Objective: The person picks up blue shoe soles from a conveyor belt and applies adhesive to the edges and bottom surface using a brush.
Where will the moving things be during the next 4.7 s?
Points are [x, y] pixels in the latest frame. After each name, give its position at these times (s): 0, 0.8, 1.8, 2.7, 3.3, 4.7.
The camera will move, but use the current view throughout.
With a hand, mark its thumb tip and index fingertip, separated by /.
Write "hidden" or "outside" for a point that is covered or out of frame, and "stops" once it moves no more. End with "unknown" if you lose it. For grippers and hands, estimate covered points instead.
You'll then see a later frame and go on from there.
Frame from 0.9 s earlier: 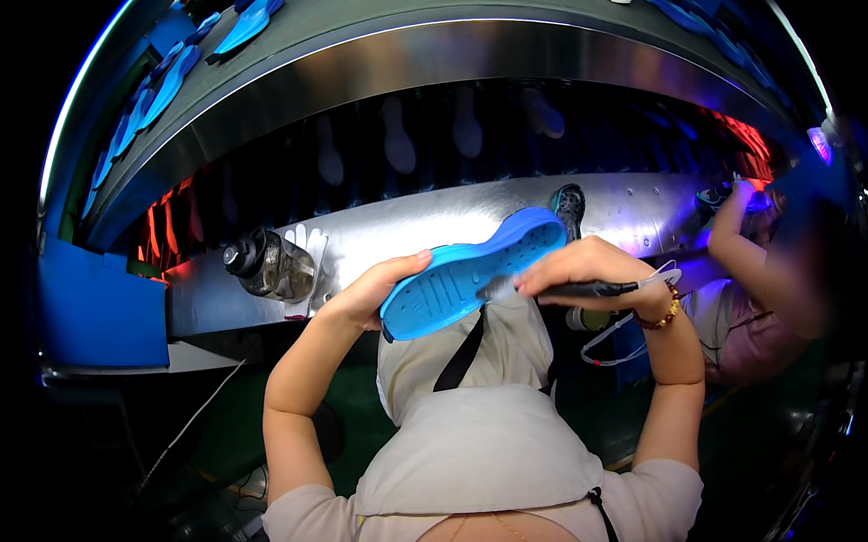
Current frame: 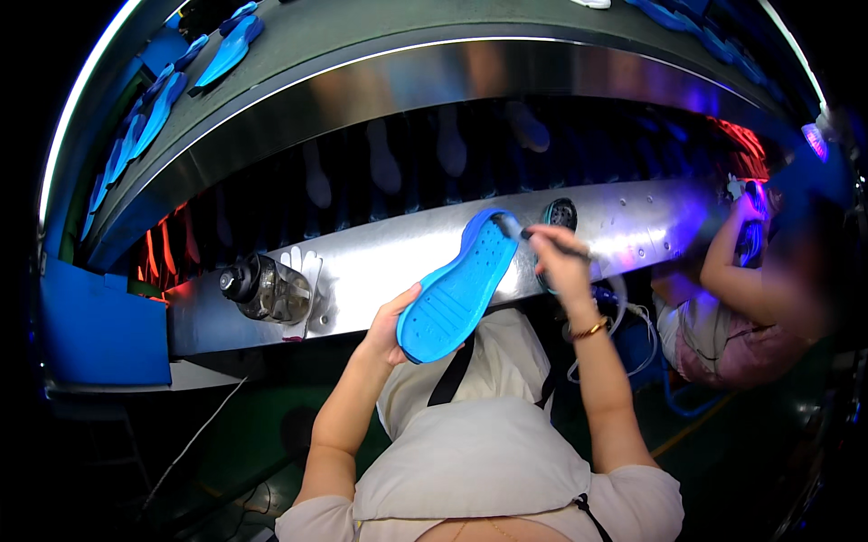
blue shoe sole: [460, 286] [318, 5] stops
adhesive brush with hose: [549, 241] [572, 281] [609, 294] stops
left hand: [416, 279]/[451, 281] [323, 6]/[349, 16] [457, 10]/[446, 14] [528, 59]/[500, 13] [522, 67]/[514, 31] [532, 64]/[523, 28]
right hand: [528, 249]/[523, 239] [570, 281]/[564, 267] [591, 246]/[570, 238] [500, 300]/[498, 308] [499, 382]/[504, 377] [463, 348]/[466, 346]

